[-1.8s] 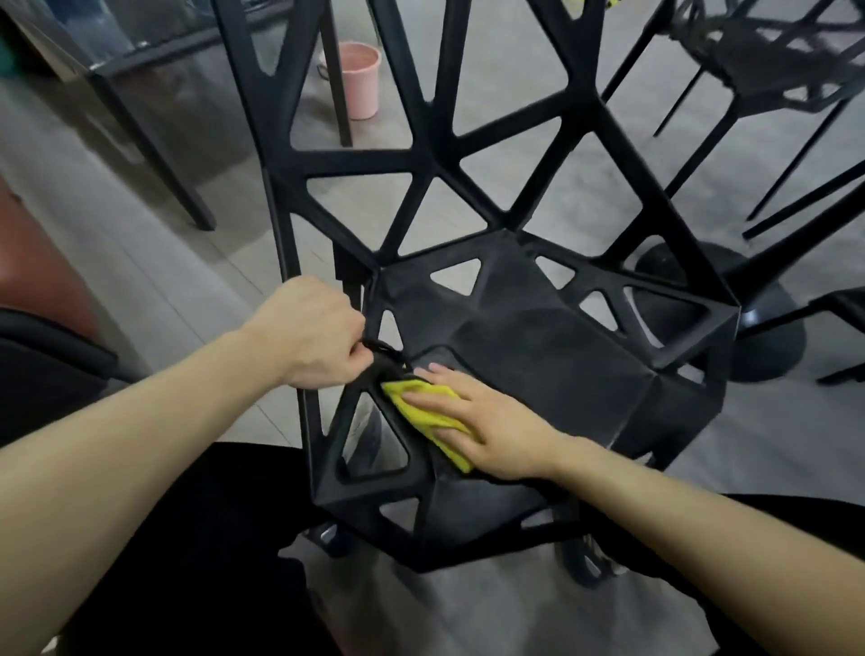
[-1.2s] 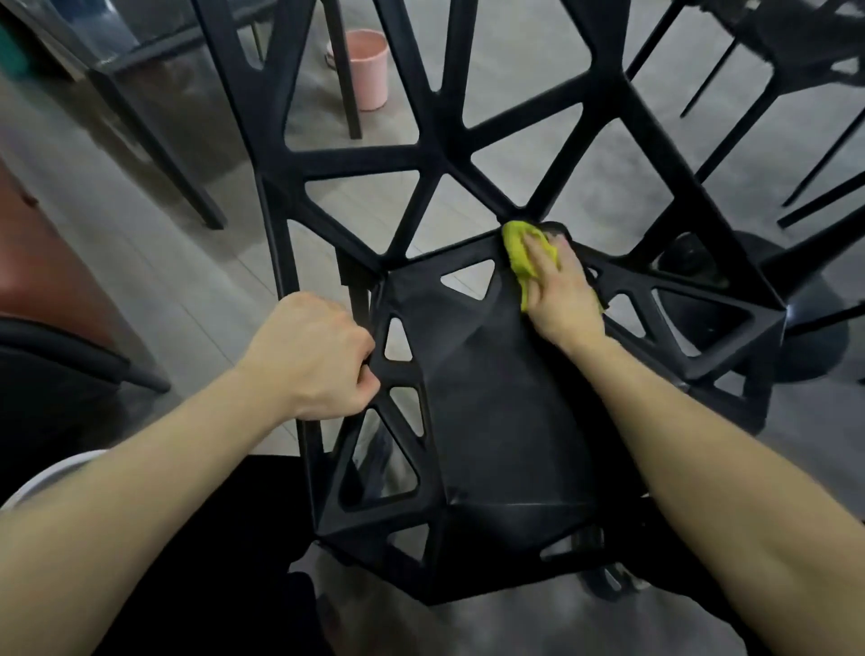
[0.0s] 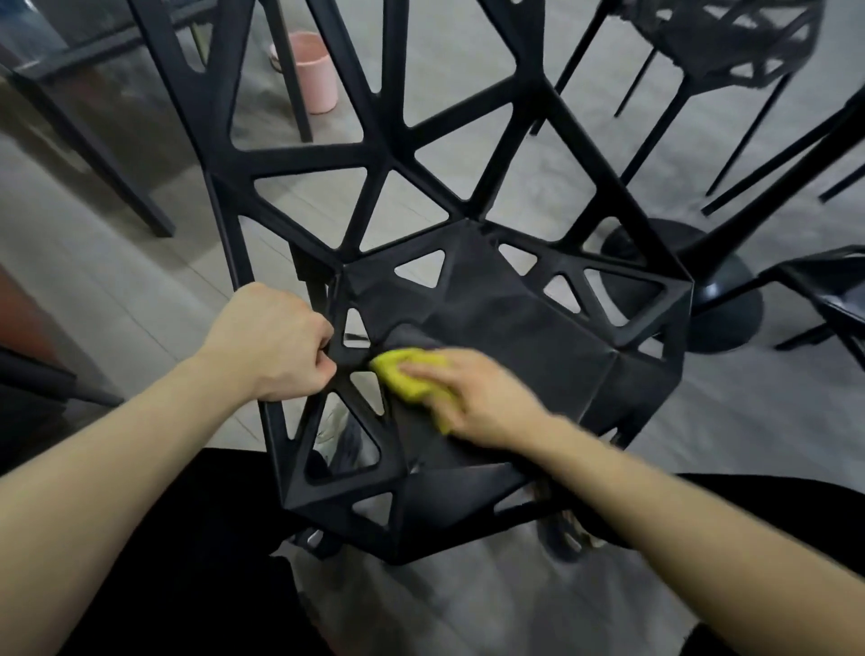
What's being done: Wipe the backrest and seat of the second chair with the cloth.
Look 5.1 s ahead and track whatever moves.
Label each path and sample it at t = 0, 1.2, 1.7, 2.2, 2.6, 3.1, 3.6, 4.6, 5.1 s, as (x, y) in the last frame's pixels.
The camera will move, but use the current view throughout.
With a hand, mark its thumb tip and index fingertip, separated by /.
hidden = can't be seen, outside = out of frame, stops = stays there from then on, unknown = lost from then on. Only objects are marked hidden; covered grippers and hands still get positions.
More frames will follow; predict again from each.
yellow cloth with black trim: (412, 379) (659, 390) (617, 408) (667, 362) (575, 355) (652, 270) (545, 262) (518, 260) (576, 278)
black geometric lattice chair: (466, 284) (476, 313) (475, 309) (482, 308) (486, 299) (479, 286) stops
left hand: (323, 351)/(294, 350) (459, 438)/(483, 369) (459, 445)/(491, 363) (461, 442)/(502, 365) (477, 459)/(494, 333) (471, 389)/(502, 301) (483, 388)/(464, 276) stops
right hand: (426, 395)/(399, 365) (634, 403)/(653, 373) (598, 429)/(621, 389) (648, 390)/(677, 344) (589, 384)/(571, 345) (653, 296)/(639, 267) (540, 280)/(526, 260) (514, 278)/(500, 259) (577, 301)/(557, 276)

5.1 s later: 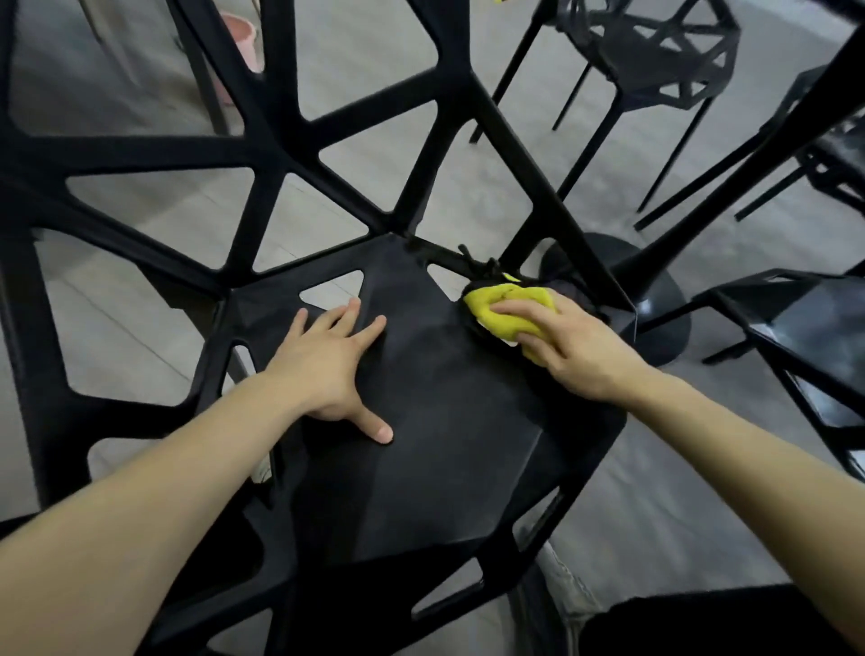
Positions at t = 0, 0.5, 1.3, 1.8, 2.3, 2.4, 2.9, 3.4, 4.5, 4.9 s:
yellow cloth with black trim: (510, 308) (498, 377) (444, 371) (322, 420) (253, 347) (283, 334) (363, 252) (235, 318) (309, 512) (296, 530)
black geometric lattice chair: (399, 308) (399, 312) (389, 319) (371, 321) (372, 311) (371, 308) (368, 311) (380, 296) (390, 319) (392, 328)
left hand: (403, 441)/(386, 305) (400, 444)/(383, 303) (316, 416)/(308, 377) (142, 393)/(83, 429) (173, 400)/(180, 396) (176, 401)/(193, 389) (177, 395)/(182, 389) (182, 390)/(192, 383) (214, 467)/(214, 452) (208, 458)/(207, 454)
right hand: (511, 334)/(488, 306) (486, 409)/(463, 377) (415, 385)/(406, 352) (338, 445)/(303, 394) (280, 378)/(232, 332) (329, 355)/(268, 316) (377, 292)/(348, 246) (211, 338)/(196, 303) (299, 549)/(280, 484) (293, 545)/(280, 487)

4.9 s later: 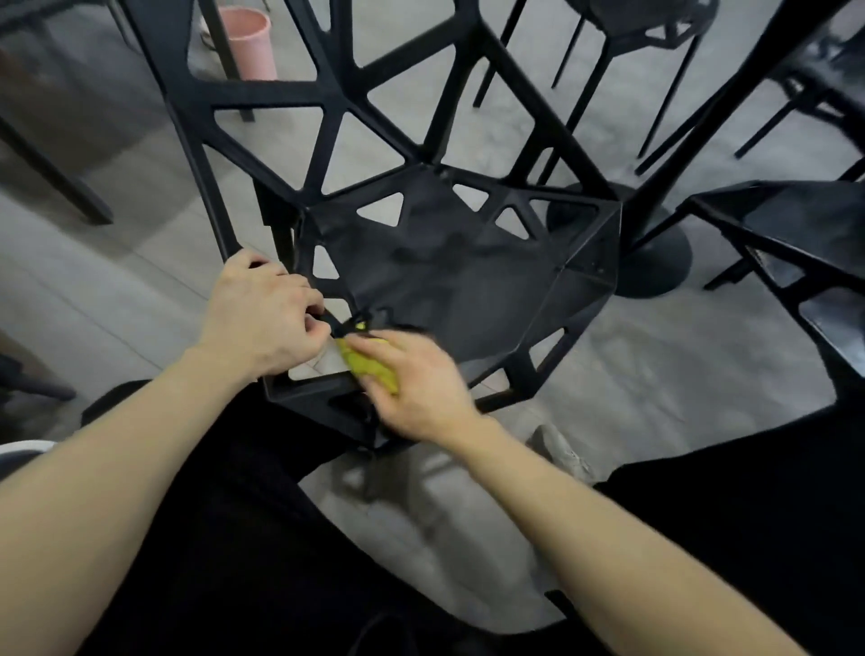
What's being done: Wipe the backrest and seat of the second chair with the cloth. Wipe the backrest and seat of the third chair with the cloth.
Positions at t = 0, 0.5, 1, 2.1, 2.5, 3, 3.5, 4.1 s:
yellow cloth with black trim: (372, 361) (504, 314) (426, 322) (441, 295) (436, 285) (523, 254) (647, 291) (660, 302)
black geometric lattice chair: (426, 223) (432, 232) (435, 194) (462, 148) (448, 141) (441, 114) (512, 86) (535, 106)
left hand: (307, 318)/(301, 325) (335, 359)/(324, 340) (364, 295)/(352, 294) (397, 248)/(384, 268) (351, 260)/(322, 203) (465, 259)/(398, 236) (577, 192)/(505, 191) (699, 265)/(655, 280)
right hand: (371, 371)/(358, 333) (495, 325)/(495, 289) (420, 328)/(410, 297) (429, 303)/(436, 268) (396, 300)/(428, 259) (509, 278)/(511, 234) (635, 245)/(648, 263) (709, 254)/(656, 292)

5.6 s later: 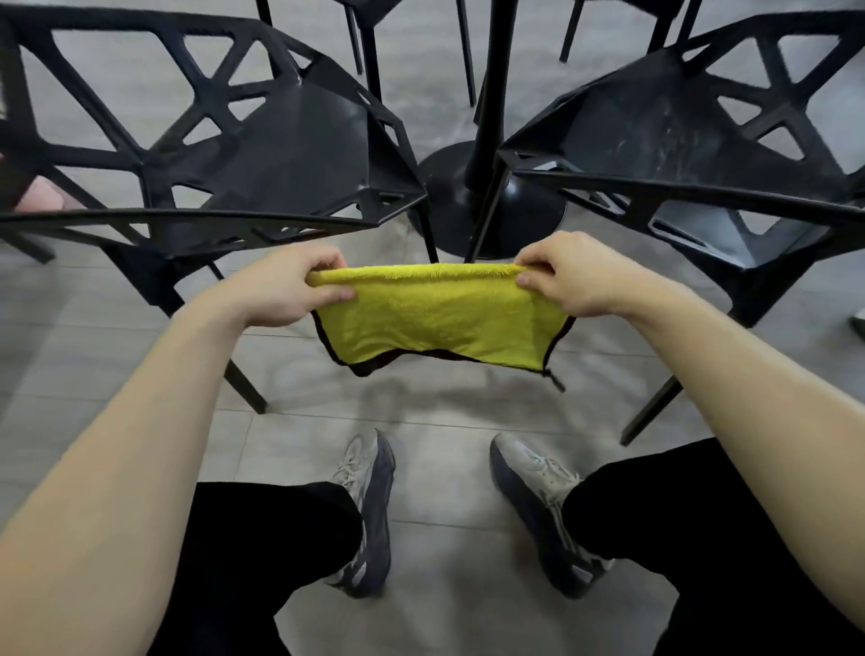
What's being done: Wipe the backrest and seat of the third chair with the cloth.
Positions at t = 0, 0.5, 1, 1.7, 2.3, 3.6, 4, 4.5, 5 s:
yellow cloth with black trim: (439, 314) (424, 304) (422, 323) (426, 315) (528, 359) (716, 479) (792, 538) (764, 539) (723, 501)
black geometric lattice chair: (716, 149) (716, 149) (716, 149) (716, 149) (716, 149) (800, 278) outside outside (751, 335)
left hand: (352, 294)/(339, 293) (333, 279)/(333, 270) (328, 292)/(327, 288) (403, 307)/(421, 279) (463, 314)/(493, 288) (722, 317)/(662, 351) (838, 489)/(778, 435) (695, 436)/(592, 395) (702, 498)/(565, 447)
right hand: (516, 279)/(515, 284) (501, 295)/(517, 296) (505, 321)/(532, 299) (464, 314)/(469, 293) (537, 369)/(557, 371) (747, 440)/(755, 432) (817, 536)/(816, 519) (846, 527)/(801, 506) (792, 462)/(783, 464)

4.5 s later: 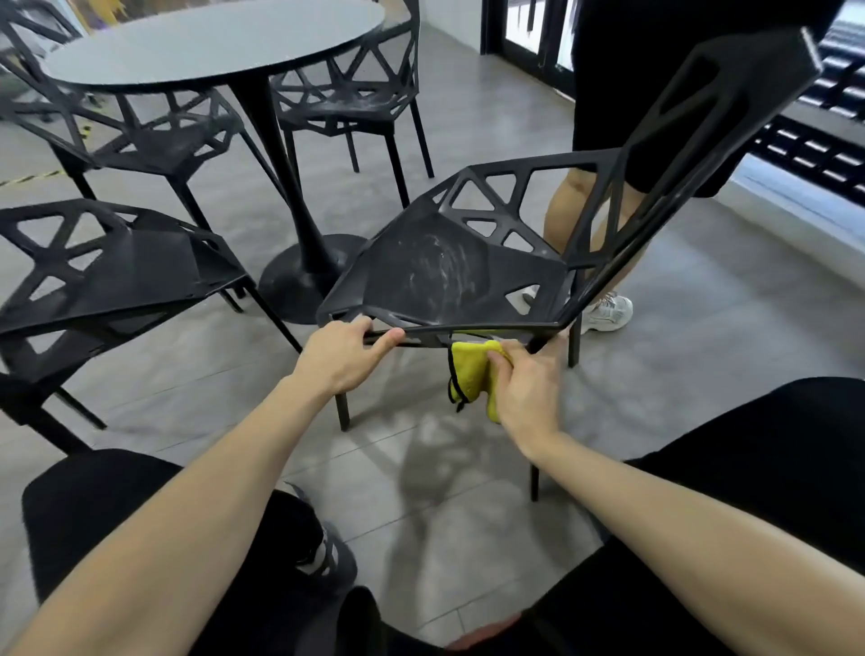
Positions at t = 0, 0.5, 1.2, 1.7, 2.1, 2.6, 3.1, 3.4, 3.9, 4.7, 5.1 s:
yellow cloth with black trim: (476, 375) (467, 373) (451, 324) (475, 338) (492, 326) (550, 309) (601, 305) (607, 293) (572, 263) (512, 279) (477, 217)
black geometric lattice chair: (500, 271) (425, 274) (438, 268) (440, 274) (438, 266) (457, 269) (472, 274) (463, 280) (456, 266) (392, 321) (381, 313)
left hand: (404, 329)/(371, 344) (405, 352)/(354, 373) (428, 371)/(432, 345) (340, 337)/(323, 336) (335, 348)/(348, 365) (347, 362)/(340, 364) (398, 398)/(406, 411) (350, 322)/(328, 343) (377, 295)/(341, 281) (373, 319)/(342, 320) (423, 183)/(412, 184)
right hand: (492, 344)/(489, 351) (480, 332)/(484, 338) (471, 261)/(477, 276) (509, 310)/(549, 335) (469, 325)/(529, 336) (543, 325)/(583, 320) (595, 317)/(646, 308) (598, 300)/(640, 305) (568, 270)/(599, 273) (523, 269)/(548, 273) (478, 215)/(498, 214)

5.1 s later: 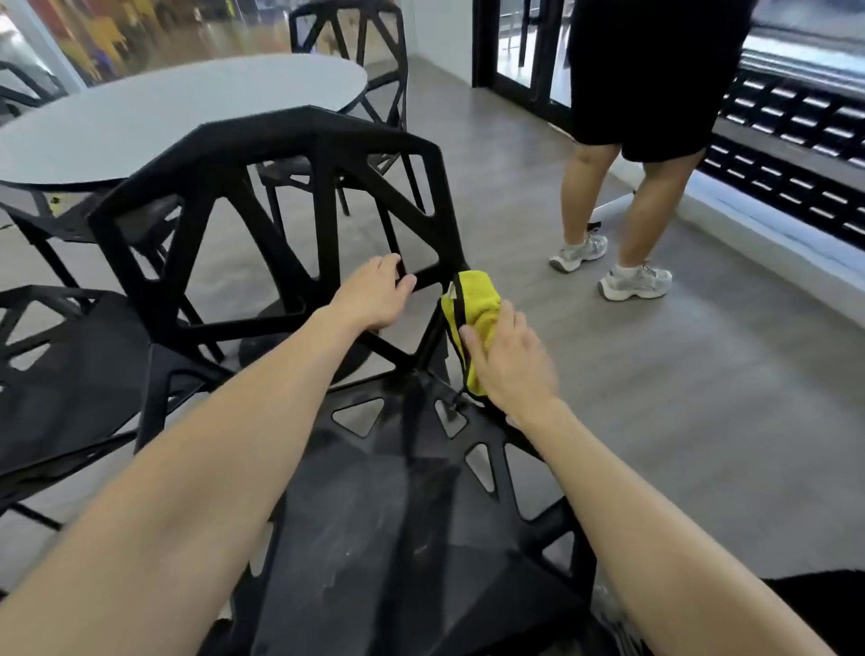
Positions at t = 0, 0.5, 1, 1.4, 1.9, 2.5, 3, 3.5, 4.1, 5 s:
yellow cloth with black trim: (473, 325) (478, 323) (492, 340) (527, 375) (497, 345) (306, 129) (322, 164) (287, 68) (268, 120) (221, 185)
black geometric lattice chair: (362, 440) (363, 439) (374, 449) (367, 437) (367, 437) (367, 437) (357, 403) (356, 405) stops
left hand: (409, 280)/(398, 275) (407, 278)/(403, 306) (424, 297)/(419, 298) (505, 314)/(482, 340) (474, 338)/(443, 306) (228, 68)/(188, 58) (133, 199)/(164, 252) (126, 200)/(162, 244) (129, 199)/(167, 247) (135, 214)/(161, 242)
right hand: (474, 325)/(498, 318) (484, 315)/(504, 329) (495, 349)/(518, 352) (526, 355)/(524, 359) (500, 323)/(511, 265) (317, 39)/outside (274, 147)/(304, 136) (272, 84)/(310, 55) (265, 146)/(219, 91) (168, 154)/(217, 136)

